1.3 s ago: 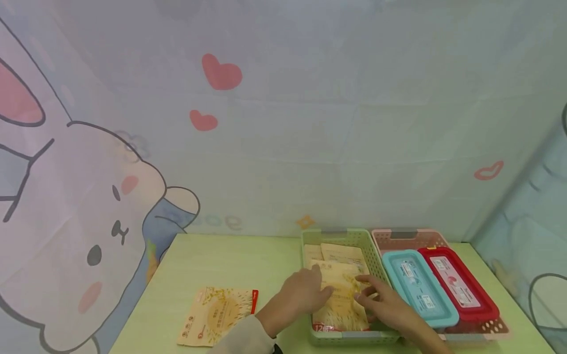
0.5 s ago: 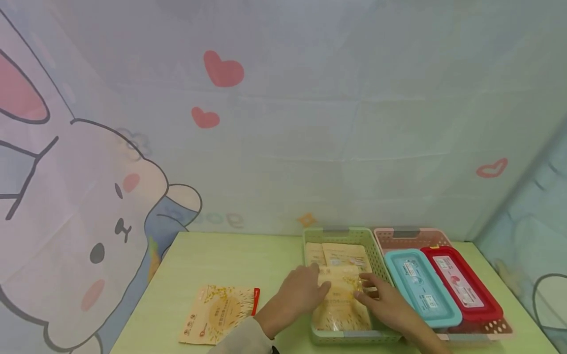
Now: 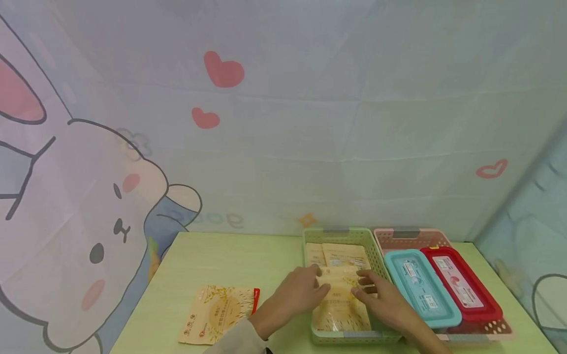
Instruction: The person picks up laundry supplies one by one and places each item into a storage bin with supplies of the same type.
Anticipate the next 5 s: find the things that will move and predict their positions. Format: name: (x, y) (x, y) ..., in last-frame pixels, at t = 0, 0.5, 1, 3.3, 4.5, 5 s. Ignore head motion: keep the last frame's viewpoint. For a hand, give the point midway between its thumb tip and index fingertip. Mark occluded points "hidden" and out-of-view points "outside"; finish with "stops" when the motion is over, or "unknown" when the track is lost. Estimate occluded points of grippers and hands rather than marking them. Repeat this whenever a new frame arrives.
yellow laundry packet with red strip: (220, 315) (220, 315) (220, 315) (221, 317) (226, 313) (234, 309)
left hand: (322, 275) (314, 267) (293, 263) (206, 280) (211, 296) (222, 281)
right hand: (347, 274) (343, 267) (336, 258) (269, 246) (256, 262) (255, 271)

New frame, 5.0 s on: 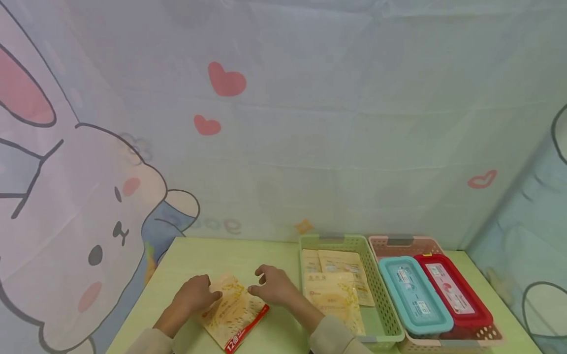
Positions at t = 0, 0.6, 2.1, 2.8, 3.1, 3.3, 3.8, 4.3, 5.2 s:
yellow laundry packet with red strip: (230, 313) (230, 313) (237, 301) (240, 292) (241, 290) (242, 287) (243, 279) (247, 274) (261, 260)
left hand: (218, 286) (209, 304) (224, 273) (226, 268) (226, 266) (225, 265) (225, 262) (229, 258) (239, 247)
right hand: (252, 275) (251, 289) (255, 281) (257, 275) (258, 273) (259, 271) (262, 264) (266, 259) (280, 248)

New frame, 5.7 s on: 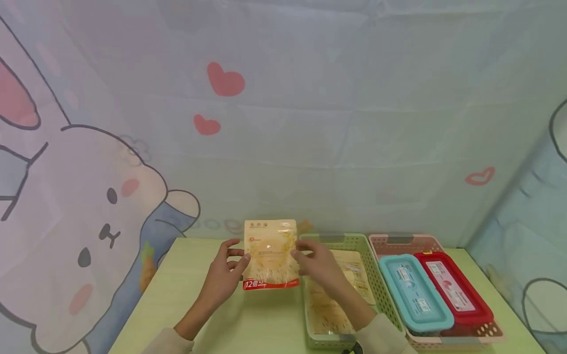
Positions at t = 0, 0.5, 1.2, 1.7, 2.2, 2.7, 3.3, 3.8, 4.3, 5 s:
yellow laundry packet with red strip: (270, 254) (280, 252) (292, 251) (301, 252) (308, 250) (319, 251) (329, 255) (334, 259) (340, 265) (352, 276)
left hand: (247, 243) (257, 243) (269, 246) (279, 248) (287, 249) (300, 250) (308, 253) (313, 257) (319, 261) (334, 270)
right hand: (290, 242) (300, 241) (309, 240) (319, 241) (325, 238) (334, 238) (343, 240) (346, 241) (352, 244) (361, 252)

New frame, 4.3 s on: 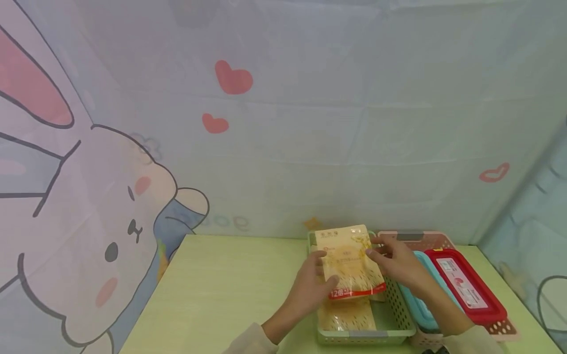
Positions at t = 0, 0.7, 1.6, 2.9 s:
yellow laundry packet with red strip: (349, 262) (361, 273) (361, 287) hidden
left hand: (328, 258) (343, 267) (349, 281) unknown
right hand: (361, 241) (370, 249) (360, 265) unknown

